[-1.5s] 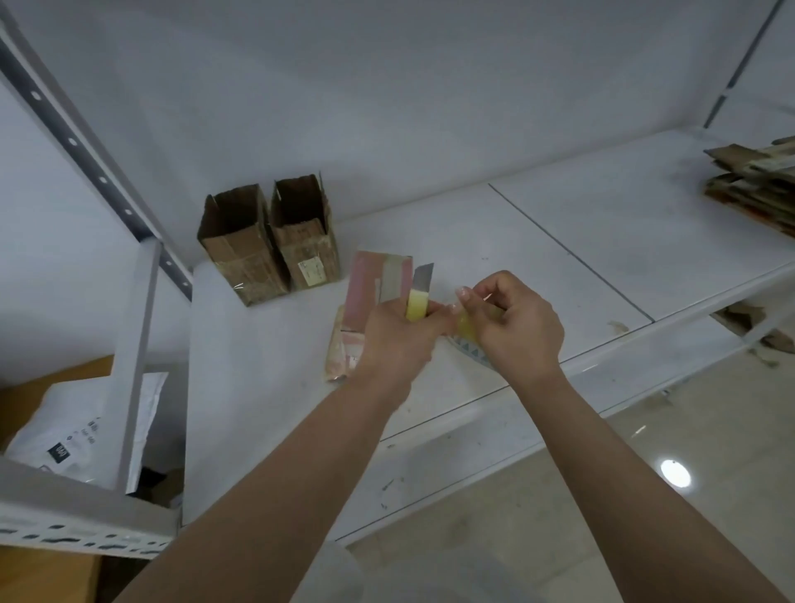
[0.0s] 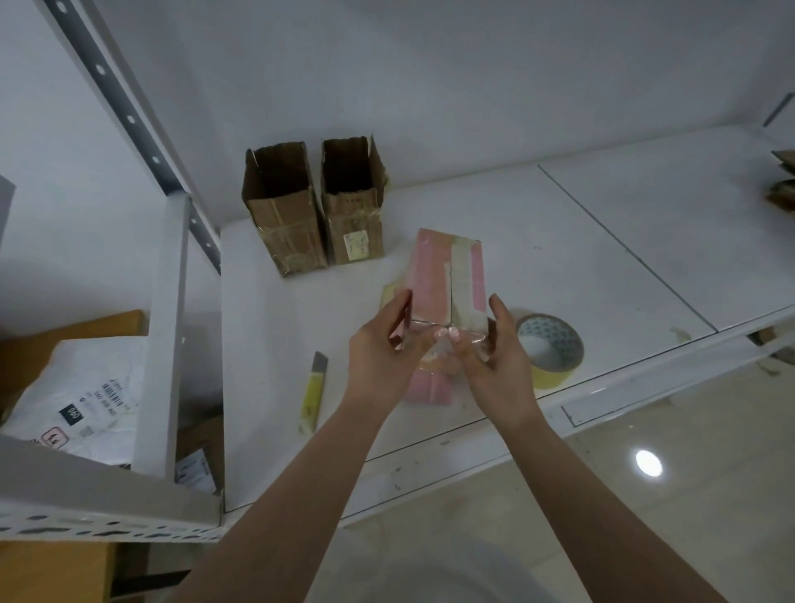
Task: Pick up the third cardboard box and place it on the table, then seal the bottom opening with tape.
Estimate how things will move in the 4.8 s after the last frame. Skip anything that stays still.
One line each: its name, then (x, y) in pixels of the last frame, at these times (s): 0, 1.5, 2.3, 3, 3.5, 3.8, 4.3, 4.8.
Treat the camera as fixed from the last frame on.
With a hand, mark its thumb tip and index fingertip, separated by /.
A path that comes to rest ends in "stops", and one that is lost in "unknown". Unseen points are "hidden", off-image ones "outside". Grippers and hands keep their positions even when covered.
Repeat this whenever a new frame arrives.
pink cardboard box: (443, 311) (468, 360) (473, 377) (479, 381) (465, 362) (459, 340) (451, 344) (454, 306)
left hand: (440, 326)/(420, 292) (447, 281)/(429, 244) (434, 283)/(432, 267) (453, 297)/(439, 272) (440, 306)/(437, 272) (442, 298)/(432, 273) (450, 363)/(434, 254) (396, 274)/(402, 256)
right hand: (454, 332)/(478, 299) (485, 303)/(505, 337) (587, 286)/(525, 281) (528, 306)/(505, 269) (540, 299)/(476, 308) (507, 293)/(469, 297) (493, 358)/(518, 227) (446, 307)/(502, 259)

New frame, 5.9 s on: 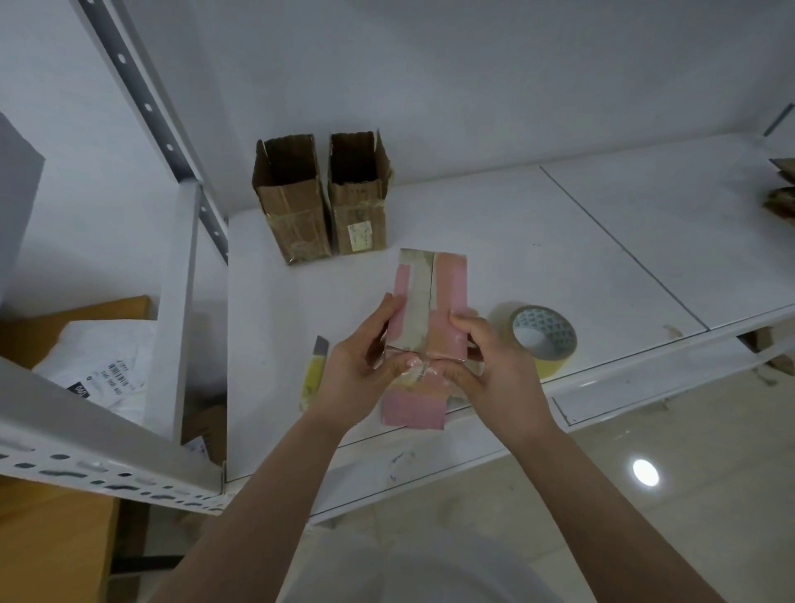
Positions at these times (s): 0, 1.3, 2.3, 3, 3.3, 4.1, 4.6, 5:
pink cardboard box: (425, 333) (449, 357) (459, 358) (472, 346) (447, 346) (409, 330) (393, 324) (438, 303)
left hand: (415, 355)/(397, 302) (450, 284)/(443, 271) (418, 266)/(432, 261) (471, 276)/(461, 257) (454, 321)/(452, 286) (363, 241)/(380, 260) (325, 228)/(340, 274) (370, 249)/(354, 275)
right hand: (429, 361)/(448, 318) (468, 310)/(471, 279) (542, 271)/(487, 329) (534, 277)/(510, 245) (493, 304)/(476, 279) (475, 359)/(454, 292) (436, 388)/(424, 319) (474, 299)/(494, 318)

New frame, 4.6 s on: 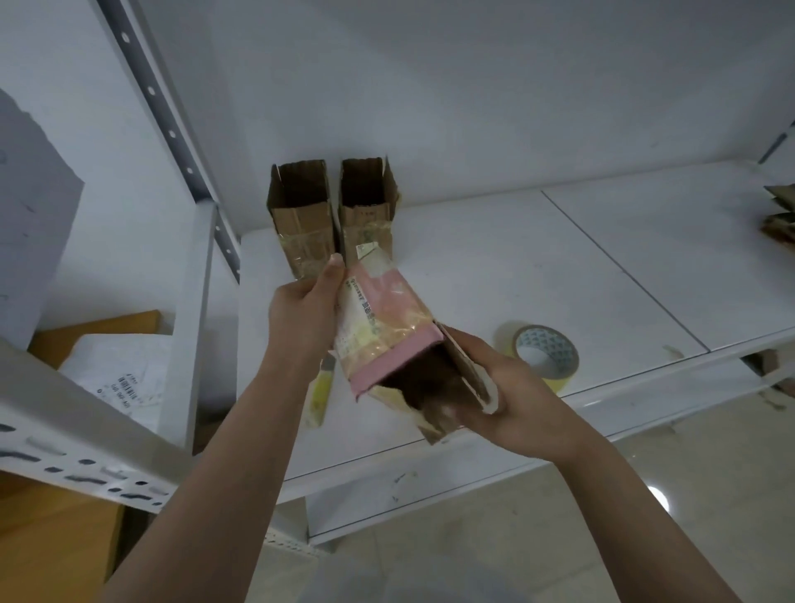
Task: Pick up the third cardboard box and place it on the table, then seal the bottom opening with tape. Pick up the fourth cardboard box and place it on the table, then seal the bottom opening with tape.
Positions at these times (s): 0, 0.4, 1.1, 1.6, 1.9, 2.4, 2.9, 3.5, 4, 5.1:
pink cardboard box: (400, 342) (444, 322) (444, 322) (461, 231) (445, 227) (413, 209) stops
left hand: (338, 249)/(351, 292) (381, 269)/(364, 294) (405, 293)/(391, 317) (445, 215)/(421, 211) (367, 214)/(363, 196) (342, 218)/(357, 206) (374, 220)/(375, 208) (525, 331)/(521, 316) (790, 399)/(785, 375) outside
right hand: (442, 404)/(430, 337) (478, 318)/(499, 336) (467, 335)/(483, 352) (480, 225)/(496, 240) (474, 213)/(477, 227) (447, 201)/(437, 210) (466, 240)/(469, 229) (581, 360)/(588, 336) outside outside

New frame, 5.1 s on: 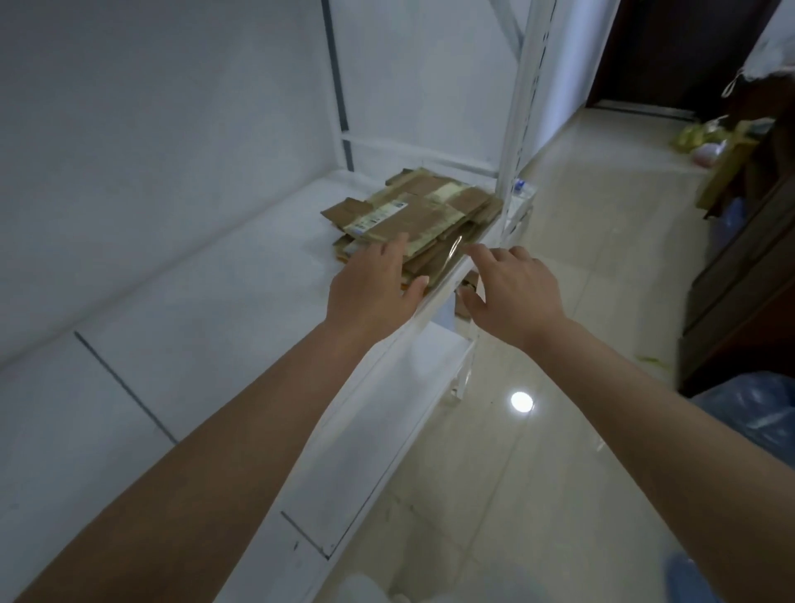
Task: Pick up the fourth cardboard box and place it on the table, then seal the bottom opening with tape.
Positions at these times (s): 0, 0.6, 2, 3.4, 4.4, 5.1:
brown cardboard box with white and blue shipping label: (410, 215) (420, 206) (386, 216) outside outside outside
left hand: (423, 275)/(402, 233) (411, 224)/(383, 197) (312, 210)/(307, 212) outside outside outside
right hand: (462, 285)/(469, 248) (466, 210)/(472, 195) (450, 156)/(452, 166) outside outside outside

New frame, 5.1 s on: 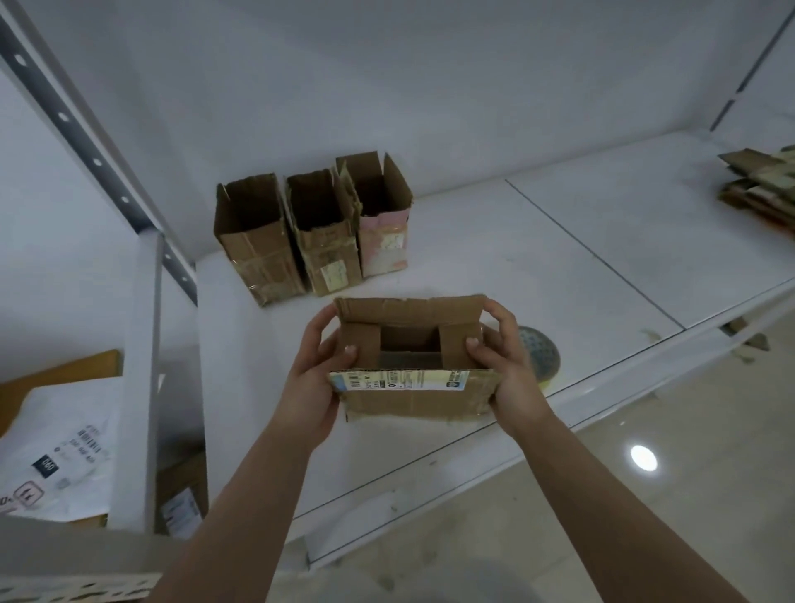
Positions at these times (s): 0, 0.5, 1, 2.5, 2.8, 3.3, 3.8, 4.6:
yellowish tape roll: (529, 357) (529, 357) (529, 357) (468, 345) (459, 346) (431, 344) stops
brown cardboard box with white and blue shipping label: (411, 359) (419, 370) (421, 369) (410, 376) (414, 376) stops
left hand: (351, 351)/(345, 305) (386, 341)/(376, 326) (433, 351)/(433, 310) (347, 295)/(369, 276) (334, 297)/(345, 277) (329, 339)/(355, 339) (341, 367)/(360, 359) (411, 413)/(375, 313)
right hand: (468, 338)/(474, 300) (490, 335)/(470, 329) (490, 333)/(477, 323) (437, 318)/(451, 331) (401, 312)/(438, 321) (385, 287)/(415, 319) (392, 281)/(425, 315) (410, 295)/(432, 331)

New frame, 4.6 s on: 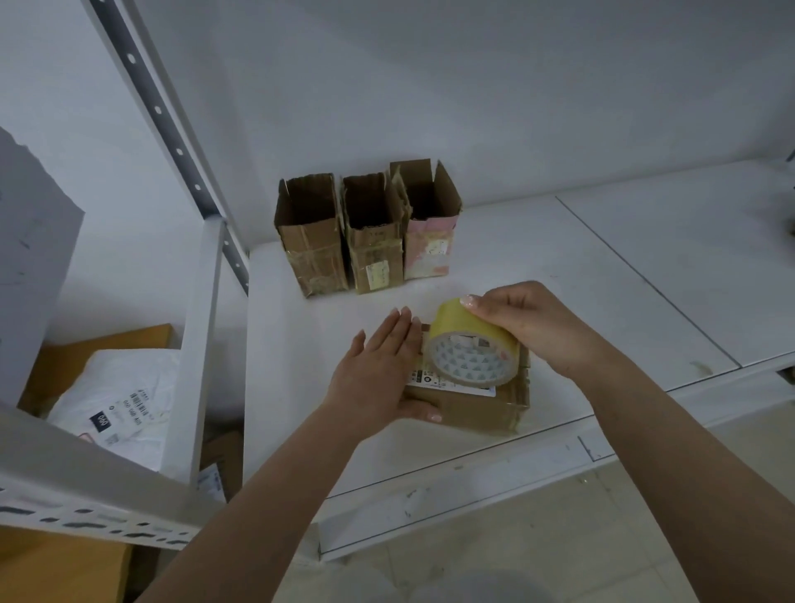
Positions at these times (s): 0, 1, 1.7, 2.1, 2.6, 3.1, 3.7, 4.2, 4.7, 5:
yellow utility knife: (330, 408) (330, 408) (330, 408) (330, 408) (330, 408) (330, 408) (337, 354) (490, 357) (498, 386) (502, 404)
yellowish tape roll: (472, 344) (616, 385) (589, 443) (608, 427) (587, 463) (529, 425) (528, 424) (555, 441) (577, 479) (570, 478)
brown cardboard box with white and blue shipping label: (453, 379) (454, 381) (448, 397) (449, 398) (454, 395) (437, 363) stops
left hand: (443, 414)/(417, 314) (509, 419)/(489, 323) (500, 446)/(489, 353) (503, 451)/(489, 353) (509, 445)/(531, 384) (427, 376)/(420, 331) (337, 356)/(334, 361) (500, 345)/(495, 375) (504, 381)/(490, 407) (507, 394)/(491, 394)
right hand: (458, 296)/(474, 336) (546, 338)/(577, 362) (536, 398)/(572, 415) (549, 380)/(582, 402) (539, 413)/(571, 435) (494, 371)/(519, 398) (496, 369)/(517, 401) (528, 400)/(531, 407) (532, 418)/(544, 434) (535, 412)/(544, 426)

